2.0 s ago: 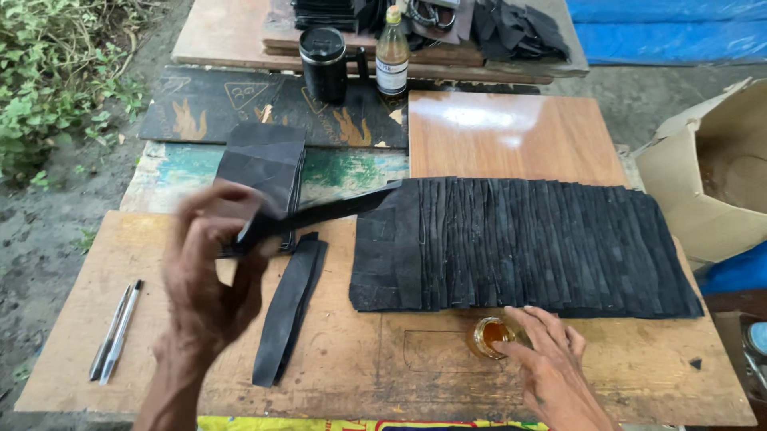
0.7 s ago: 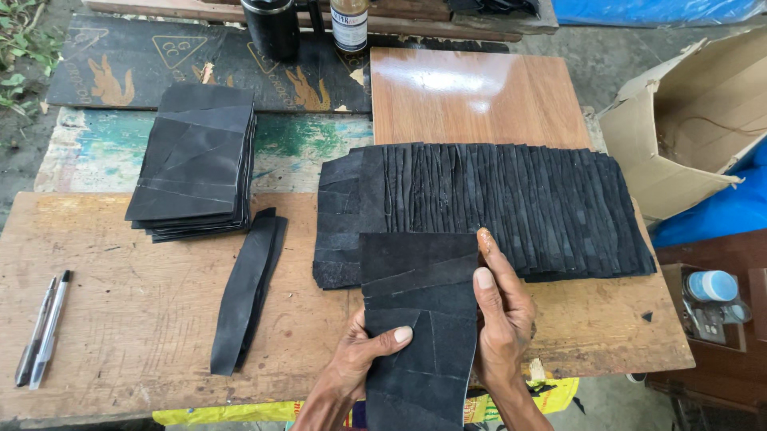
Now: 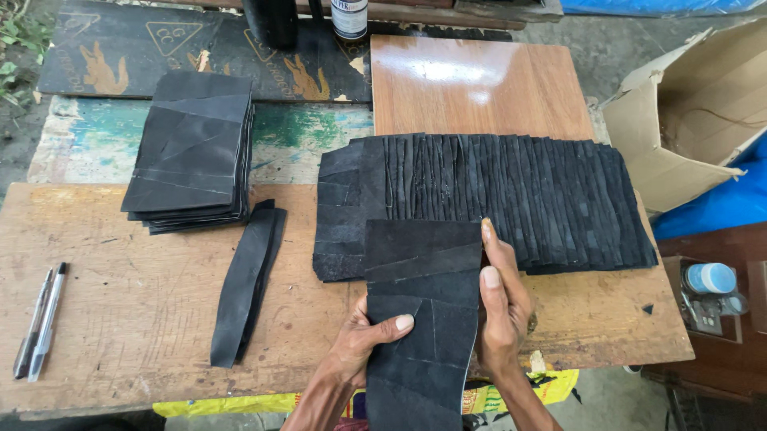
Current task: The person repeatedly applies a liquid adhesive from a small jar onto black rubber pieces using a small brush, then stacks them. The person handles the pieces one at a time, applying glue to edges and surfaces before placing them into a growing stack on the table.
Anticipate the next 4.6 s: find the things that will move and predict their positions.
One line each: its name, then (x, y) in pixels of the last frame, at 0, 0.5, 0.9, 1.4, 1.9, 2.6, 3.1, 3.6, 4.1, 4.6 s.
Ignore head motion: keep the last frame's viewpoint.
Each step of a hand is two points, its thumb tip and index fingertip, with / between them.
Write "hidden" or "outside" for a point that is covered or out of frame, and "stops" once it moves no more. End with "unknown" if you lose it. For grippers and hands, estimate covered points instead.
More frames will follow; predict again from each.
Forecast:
black patchwork rubber panel: (422, 323) (412, 314) (408, 308) (407, 303) (412, 306) (386, 276) (392, 288) (402, 289) (385, 264) (376, 253)
left hand: (408, 321)/(412, 294) (399, 308)/(397, 280) (397, 303)/(397, 277) (397, 297)/(396, 270) (402, 302)/(401, 271) (358, 312)/(357, 254) (380, 311)/(371, 275) (390, 308)/(385, 270) (379, 291)/(376, 253) (371, 277)/(362, 241)
right hand: (491, 273)/(489, 232) (486, 298)/(472, 254) (473, 308)/(465, 264) (476, 314)/(460, 267) (482, 306)/(468, 255) (503, 324)/(473, 299) (498, 310)/(485, 285) (470, 310)/(458, 270) (468, 331)/(449, 286) (452, 336)/(449, 298)

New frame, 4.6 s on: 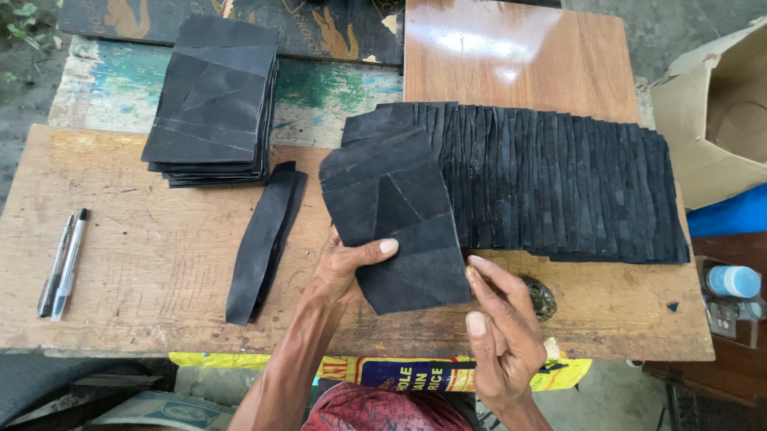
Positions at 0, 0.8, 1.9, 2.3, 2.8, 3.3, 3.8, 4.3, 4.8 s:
black patchwork rubber panel: (395, 223) (393, 219) (407, 244) (412, 260) (417, 295) (354, 174) (367, 172) stops
narrow black rubber strip: (259, 245) (259, 245) (259, 245) (259, 245) (259, 245) (259, 245) (259, 245) (259, 245) (244, 219)
left hand: (390, 247)/(381, 209) (387, 243)/(384, 214) (401, 268)/(401, 228) (404, 282)/(412, 240) (390, 313)/(407, 268) (343, 195)/(330, 147) (356, 192)/(353, 152) (312, 191)/(287, 158) (280, 226)/(257, 207)
right hand: (474, 313)/(474, 274) (497, 338)/(477, 298) (488, 302)/(467, 250) (480, 302)/(473, 244) (483, 250)/(490, 216) (533, 273)/(542, 243) (531, 307)/(498, 275) (528, 309)/(496, 282) (523, 311)/(489, 283)

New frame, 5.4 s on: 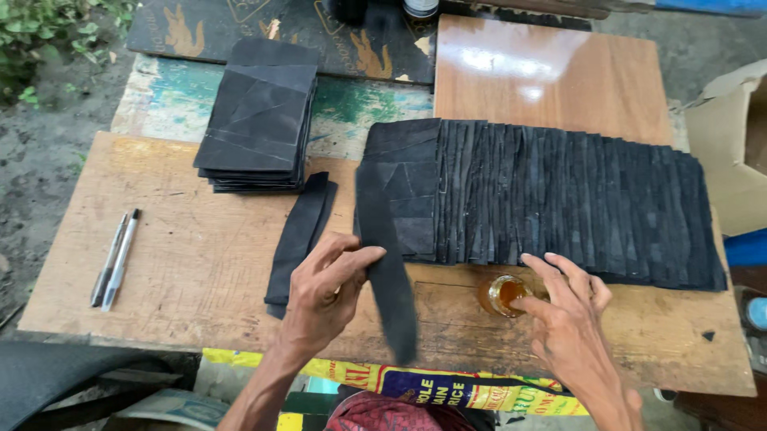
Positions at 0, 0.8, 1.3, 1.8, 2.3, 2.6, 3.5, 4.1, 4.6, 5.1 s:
narrow black rubber strip: (385, 263) (495, 321) (497, 328) (489, 327) (482, 326) (477, 316) (474, 306) (465, 276) (476, 255) (473, 248)
left hand: (362, 270)/(378, 248) (487, 328)/(497, 262) (493, 335)/(503, 267) (488, 331)/(497, 259) (481, 326)/(492, 255) (483, 315)/(479, 235) (477, 296)/(467, 221) (468, 274)/(457, 233) (480, 311)/(470, 233) (480, 307)/(468, 226)
right hand: (543, 329)/(516, 300) (529, 280)/(541, 242) (538, 282)/(539, 245) (530, 287)/(529, 244) (527, 298)/(525, 247) (507, 314)/(509, 269) (510, 317)/(497, 300) (530, 331)/(517, 304) (510, 311)/(511, 265) (502, 319)/(497, 278)

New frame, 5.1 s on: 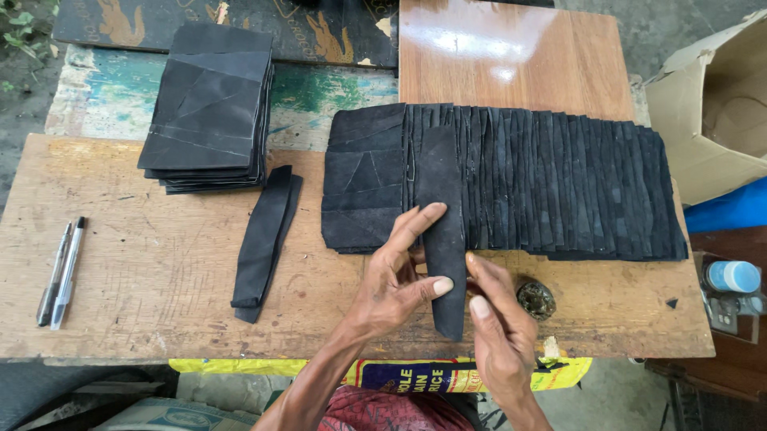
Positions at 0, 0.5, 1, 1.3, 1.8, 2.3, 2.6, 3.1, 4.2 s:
narrow black rubber strip: (443, 232) (438, 228) (417, 210) (415, 209) (423, 217) (449, 265) (451, 291) (380, 183) (384, 172)
left hand: (454, 292)/(441, 209) (453, 288)/(434, 199) (447, 267)/(410, 180) (443, 263)/(407, 180) (445, 275)/(417, 184) (445, 286)/(447, 233) (435, 331)/(451, 237) (384, 194)/(378, 130) (209, 126)/(153, 78)
right hand: (477, 302)/(472, 261) (475, 303)/(470, 256) (463, 315)/(460, 278) (474, 335)/(467, 298) (465, 326)/(450, 285) (479, 286)/(466, 240) (490, 275)/(485, 223) (510, 282)/(502, 252) (525, 304)/(495, 280)

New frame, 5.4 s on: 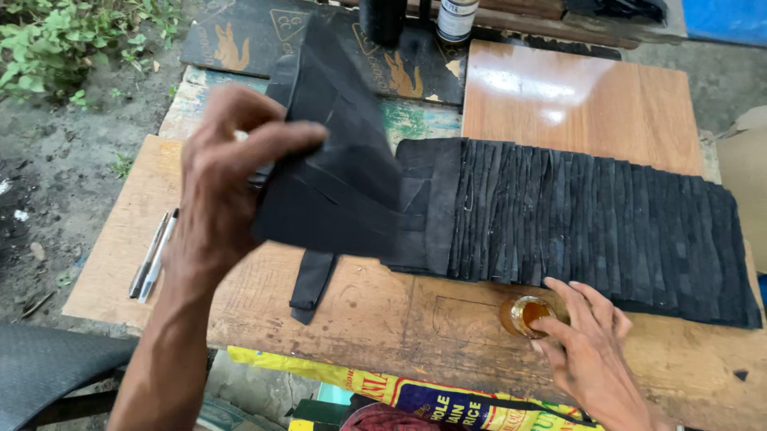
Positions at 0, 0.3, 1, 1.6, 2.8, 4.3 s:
black patchwork rubber panel: (333, 162) (399, 267) (492, 343) (494, 337) (483, 310) (468, 274)
left hand: (317, 164)/(314, 131) (339, 212)/(343, 176) (470, 333)/(474, 305) (469, 332)/(473, 310) (464, 305)/(466, 275) (453, 293)/(450, 262)
right hand: (541, 351)/(537, 324) (552, 344)/(544, 335) (569, 297)/(574, 260) (576, 303)/(575, 259) (552, 330)/(548, 291) (559, 354)/(525, 299)

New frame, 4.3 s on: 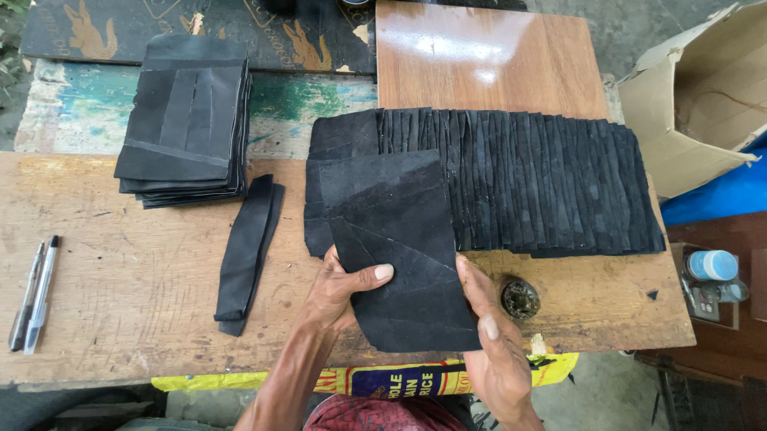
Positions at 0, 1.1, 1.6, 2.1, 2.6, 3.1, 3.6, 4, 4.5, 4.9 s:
black patchwork rubber panel: (398, 251) (353, 241) (363, 246) (391, 251) (392, 244) (378, 225) (363, 218) (365, 217) (367, 219) (386, 248)
left hand: (390, 271)/(385, 240) (334, 291)/(333, 237) (355, 283)/(349, 242) (378, 284)/(376, 242) (378, 277)/(376, 237) (370, 261)/(365, 220) (359, 250)/(346, 205) (359, 250)/(346, 204) (361, 249)/(350, 206) (375, 277)/(385, 237)
right hand: (493, 318)/(459, 267) (510, 320)/(473, 278) (507, 309)/(483, 291) (469, 291)/(461, 242) (478, 297)/(455, 254) (453, 310)/(446, 261) (473, 327)/(458, 295) (471, 330)/(446, 286) (473, 323)/(444, 282) (458, 296)/(441, 239)

